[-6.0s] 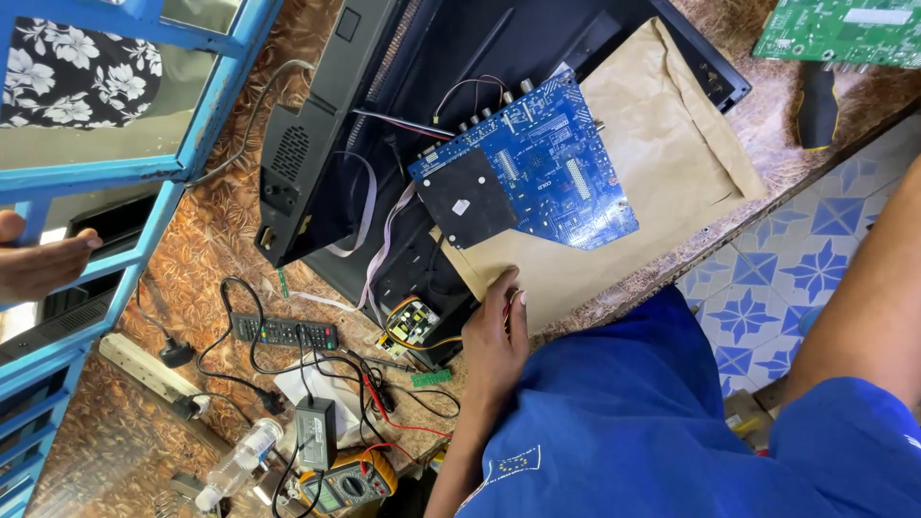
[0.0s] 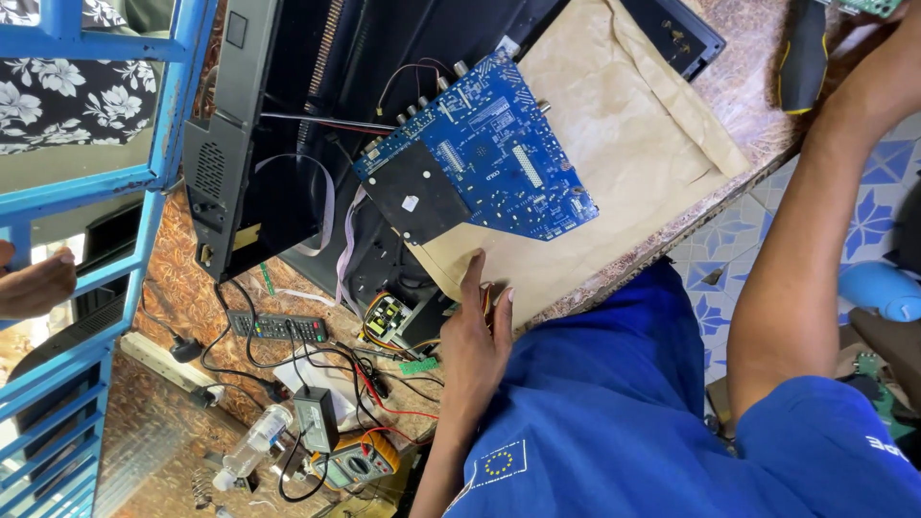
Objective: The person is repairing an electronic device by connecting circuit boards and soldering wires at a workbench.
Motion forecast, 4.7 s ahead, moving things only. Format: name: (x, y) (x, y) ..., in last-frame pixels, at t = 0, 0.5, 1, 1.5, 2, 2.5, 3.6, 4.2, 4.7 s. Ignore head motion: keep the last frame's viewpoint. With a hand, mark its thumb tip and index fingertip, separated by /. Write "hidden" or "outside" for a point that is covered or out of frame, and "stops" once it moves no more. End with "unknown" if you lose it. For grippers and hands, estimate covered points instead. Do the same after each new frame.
blue circuit board: (475, 164) (475, 164) (475, 164) (460, 161) (407, 221) (387, 346) (433, 285) (416, 309) (418, 331)
short yellow and black wire: (486, 299) (493, 299) (487, 300) hidden hidden hidden (423, 423) hidden hidden
black cable with connector: hidden hidden hidden hidden hidden (359, 139) (359, 139) (359, 139) (347, 155)
left hand: (512, 292)/(481, 251) (518, 292)/(483, 248) (513, 297)/(482, 254) (494, 306)/(472, 268) (493, 312)/(470, 270) (488, 332)/(489, 325) (407, 416)/(406, 404) (429, 387)/(451, 391) (430, 385)/(448, 391)

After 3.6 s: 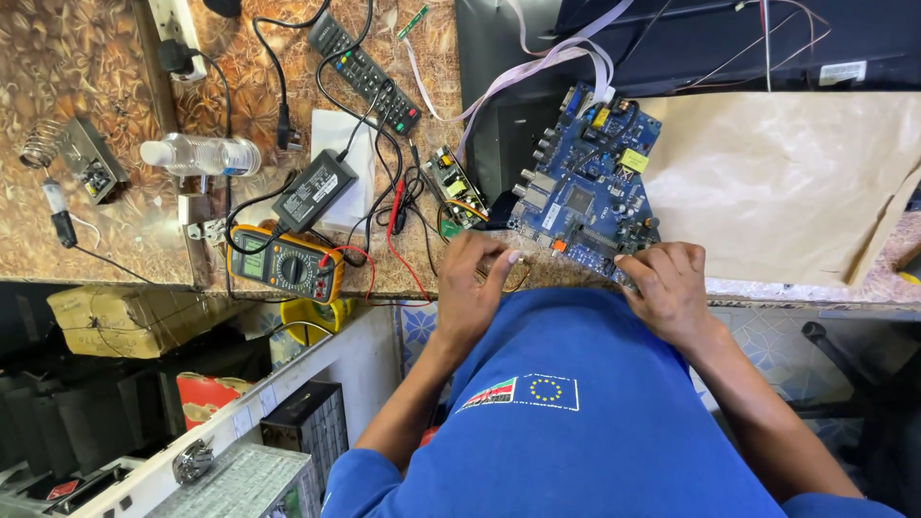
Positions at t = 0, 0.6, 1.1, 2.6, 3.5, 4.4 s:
blue circuit board: (590, 184) (583, 186) (572, 203) (567, 204) stops
black cable with connector: (643, 32) (643, 32) (662, 25) (651, 18) (640, 14) (640, 14)
left hand: (516, 256)/(511, 248) (555, 251)/(559, 270) (549, 250)/(551, 269) (535, 243)/(544, 262) (526, 243)/(525, 267) (518, 237)/(522, 259)
right hand: (618, 271)/(621, 262) (593, 289)/(602, 264) (574, 185)/(580, 158) (587, 160)/(590, 169) (709, 31)/(809, 3) (601, 109)/(580, 110)

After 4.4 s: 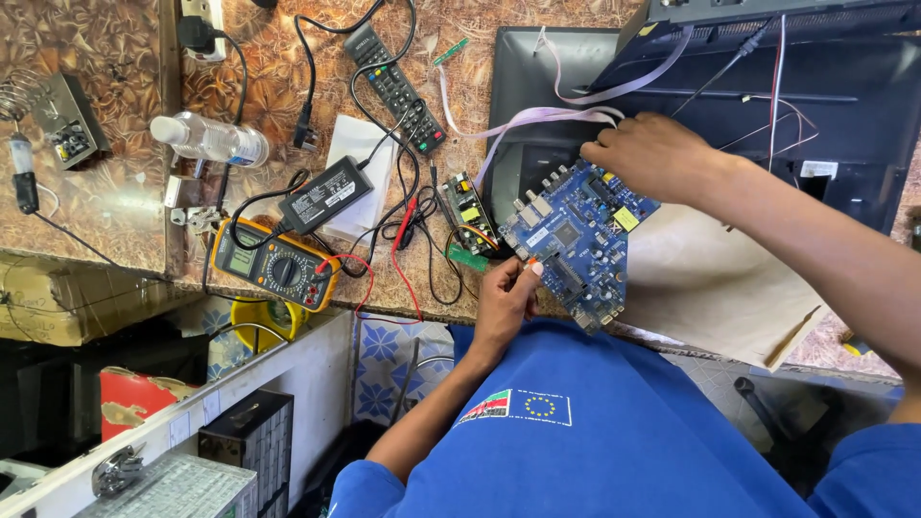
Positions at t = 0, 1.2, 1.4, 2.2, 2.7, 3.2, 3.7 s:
blue circuit board: (578, 239) (586, 232) (583, 231) (584, 229) (583, 221) (521, 210) (599, 200)
pale pink ribbon cable: (535, 115) (535, 115) (535, 115) (558, 124) (561, 120) (596, 109) hidden
black cable with connector: (712, 78) (720, 75) (709, 193) stops
left hand: (540, 267)/(539, 289) (537, 264)/(540, 292) (546, 264)/(541, 289) (539, 265)/(536, 281) (530, 248)/(526, 265) (480, 244)/(479, 260) (523, 249)/(536, 247)
right hand: (627, 160)/(607, 158) (638, 141)/(646, 137) (639, 152)/(625, 148) (648, 161)/(651, 176) (647, 153)/(658, 169) (654, 141)/(640, 142) (678, 302)/(653, 311)

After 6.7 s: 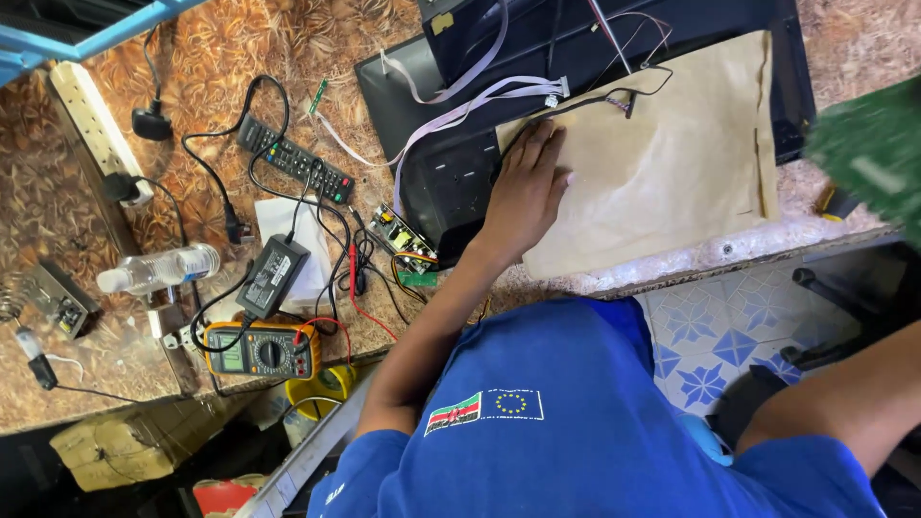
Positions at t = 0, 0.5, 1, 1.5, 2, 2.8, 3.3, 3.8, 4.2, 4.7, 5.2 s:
green circuit board: (872, 151) (612, 171) (608, 153) (610, 155) (731, 132) (619, 152) (622, 150) (620, 150) (617, 151) (630, 148) (631, 159)
left hand: (570, 174)/(563, 132) (521, 132)/(542, 110) (532, 142)/(546, 109) (530, 147)/(542, 106) (512, 142)/(533, 111) (538, 147)/(547, 110) (537, 145)/(550, 111) (535, 147)/(549, 115) (528, 146)/(547, 118) (501, 153)/(536, 114) (489, 168)/(538, 135)
right hand: (811, 254)/(830, 224) (604, 223)/(588, 226) (580, 221)/(573, 207) (619, 213)/(598, 195) (729, 208)/(769, 182) (632, 217)/(643, 192) (638, 230)/(646, 203) (636, 220)/(644, 200) (638, 220)/(643, 195) (666, 222)/(681, 191) (680, 232)/(689, 206)

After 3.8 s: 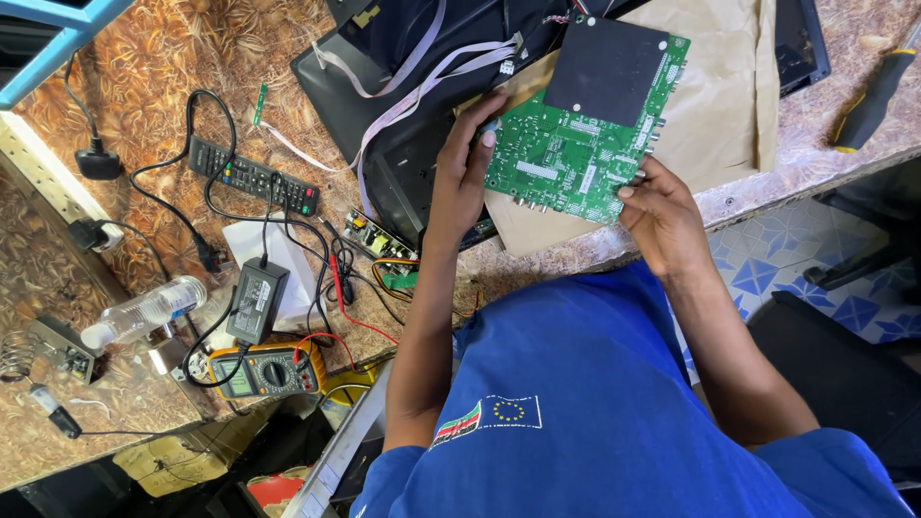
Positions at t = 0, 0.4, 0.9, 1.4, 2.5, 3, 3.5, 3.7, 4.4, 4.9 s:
green circuit board: (590, 124) (589, 123) (602, 118) (602, 133) (628, 153) (607, 133) (574, 142) stops
short yellow and black wire: (471, 305) (471, 305) (471, 305) (471, 305) (471, 305) (471, 305) (471, 305) (471, 305) (489, 292) (493, 261)
left hand: (491, 141)/(501, 100) (482, 140)/(499, 103) (450, 159)/(487, 101) (434, 187)/(488, 131) (450, 220)/(504, 179) (466, 203)/(473, 180) (322, 278)/(323, 263) (350, 291)/(347, 276) (457, 322)/(463, 321) (445, 292)/(470, 285)
right hand: (622, 192)/(628, 169) (624, 191)/(627, 163) (655, 191)/(667, 154) (669, 205)/(676, 174) (691, 215)/(691, 177) (639, 200)/(658, 196) (605, 224)/(606, 229) (613, 232)/(623, 245) (514, 316)/(509, 298) (491, 311)/(489, 278)

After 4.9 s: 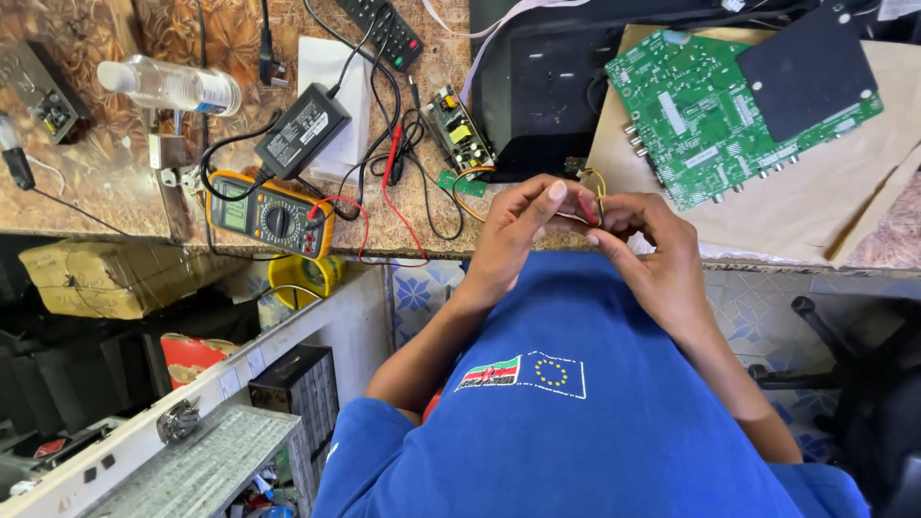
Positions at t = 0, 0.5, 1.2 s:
left hand: (565, 189)/(590, 195) (597, 217)/(600, 198) (602, 157)/(615, 148)
right hand: (589, 234)/(604, 199) (598, 222)/(606, 200) (631, 192)/(626, 183)

